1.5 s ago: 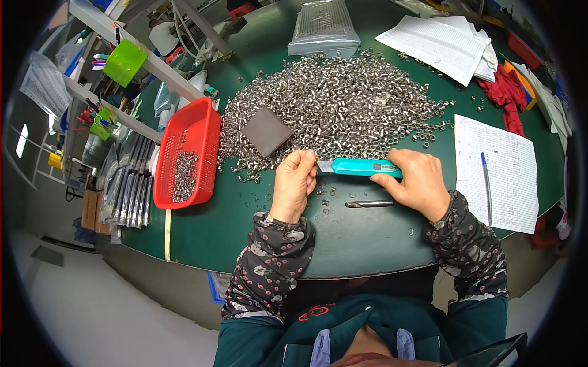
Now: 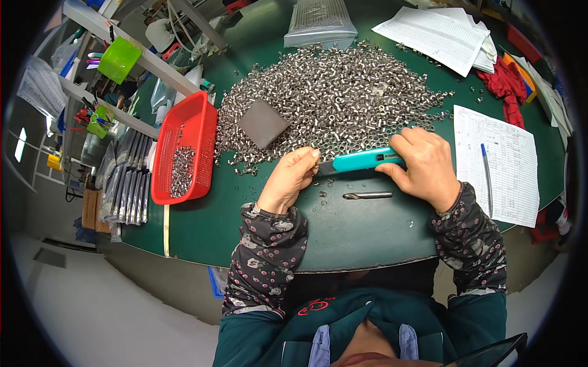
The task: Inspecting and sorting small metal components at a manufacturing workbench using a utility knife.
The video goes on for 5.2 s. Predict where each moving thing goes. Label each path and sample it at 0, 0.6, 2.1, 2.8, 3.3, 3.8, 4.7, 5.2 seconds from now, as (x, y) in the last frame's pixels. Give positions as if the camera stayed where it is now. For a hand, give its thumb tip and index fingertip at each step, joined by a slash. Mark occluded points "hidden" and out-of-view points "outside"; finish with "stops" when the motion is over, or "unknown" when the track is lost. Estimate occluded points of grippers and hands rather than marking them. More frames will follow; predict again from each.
teal utility knife: (365, 160) (368, 154) (364, 157) (365, 154) (374, 147) (371, 155) (371, 152) (391, 113)
small metal ring: (317, 158) (324, 164) (315, 150) (315, 150) (308, 149) (306, 143) (310, 146) hidden
left hand: (315, 151)/(316, 165) (322, 157)/(322, 170) (308, 147)/(315, 146) (309, 146)/(316, 149) (299, 140)/(313, 154) (299, 141)/(311, 135) (303, 144)/(311, 140) (340, 150)/(340, 148)
right hand: (385, 167)/(401, 154) (392, 160)/(403, 145) (377, 168)/(394, 159) (381, 165)/(398, 153) (388, 158)/(409, 148) (388, 165)/(407, 151) (387, 163)/(404, 150) (398, 131)/(416, 135)

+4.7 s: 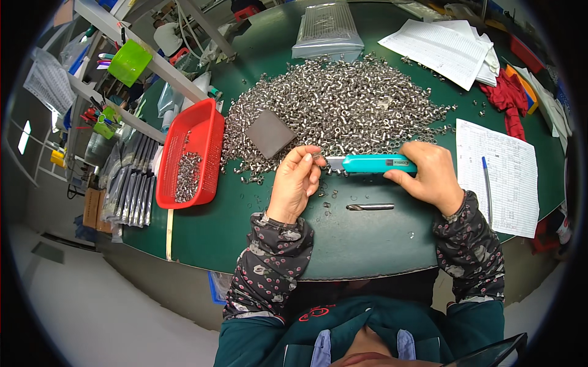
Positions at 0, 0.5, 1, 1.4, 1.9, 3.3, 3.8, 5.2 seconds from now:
teal utility knife: (374, 163) (394, 126) (388, 127) (382, 140) (368, 167) (366, 168) (366, 170) (374, 162)
small metal ring: hidden hidden hidden (329, 159) (317, 157) (317, 160) (317, 161) (326, 168)
left hand: (308, 154)/(316, 150) (344, 161)/(344, 159) (370, 173)/(367, 169) (322, 158)/(327, 154) (306, 152)/(316, 151) (309, 152)/(319, 160) (312, 152)/(320, 164) (322, 162)/(326, 174)
right hand: (390, 175)/(406, 162) (401, 143)/(418, 147) (397, 146)/(412, 144) (392, 156)/(410, 152) (379, 177)/(396, 174) (379, 179)/(397, 172) (380, 180)/(399, 172) (398, 169)/(410, 155)

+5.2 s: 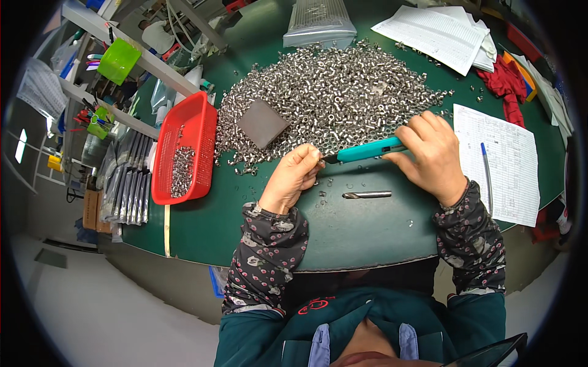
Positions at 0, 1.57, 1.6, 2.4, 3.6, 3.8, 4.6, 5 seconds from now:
teal utility knife: (369, 150) (364, 155) (364, 155) (372, 152) (374, 146) (372, 146) (385, 114) (385, 110)
small metal ring: (321, 157) (313, 150) (313, 150) (306, 147) (314, 145) (317, 145) hidden hidden
left hand: (316, 152)/(320, 163) (306, 148)/(313, 146) (306, 148)/(314, 146) (297, 141)/(309, 147) (310, 147)/(311, 141) (315, 149)/(312, 140) (321, 157)/(325, 159) (341, 143)/(348, 146)
right hand: (394, 157)/(406, 142) (376, 165)/(395, 154) (377, 165)/(395, 153) (391, 161)/(407, 146) (389, 159)/(406, 145) (387, 158)/(405, 148) (395, 131)/(413, 133) (395, 127)/(411, 130)

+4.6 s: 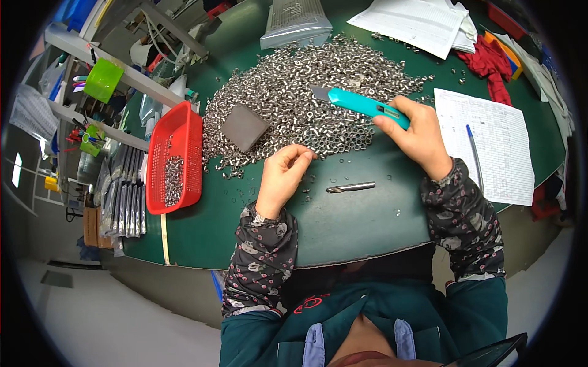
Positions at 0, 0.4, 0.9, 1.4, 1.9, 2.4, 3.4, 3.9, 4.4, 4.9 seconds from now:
teal utility knife: (365, 106) (364, 102) (364, 97) (366, 93) (364, 100) (361, 108) (341, 146) (341, 142) (341, 146) (332, 139)
steel drill bit: (351, 187) (351, 187) (351, 187) (351, 187) (353, 185) (364, 206) (298, 164) (301, 164) (292, 165) (292, 165)
left hand: (306, 154)/(310, 155) (323, 139)/(330, 141) (275, 146)/(272, 138) (254, 148)/(249, 141) (344, 188)/(342, 173) (352, 184)/(342, 180) (296, 153)/(303, 164) (298, 155)/(305, 164) (286, 154)/(293, 163) (286, 151)/(297, 162)
right hand: (375, 122)/(395, 122) (374, 118)/(392, 120) (372, 117)/(385, 115) (378, 112)/(382, 128) unknown

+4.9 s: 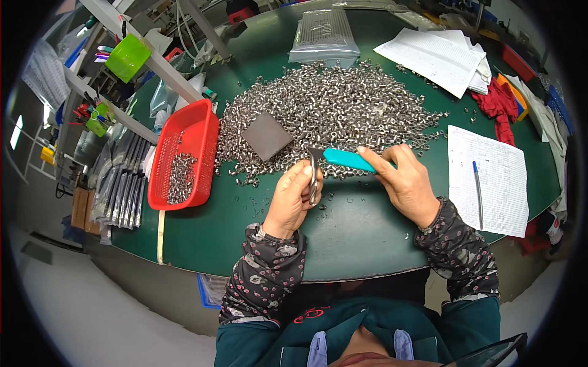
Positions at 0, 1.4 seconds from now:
teal utility knife: (354, 161) (351, 182)
steel drill bit: (313, 181) (294, 167)
left hand: (309, 167)/(318, 178) (290, 160)/(296, 162)
right hand: (382, 175)/(365, 151) (364, 190)/(370, 200)

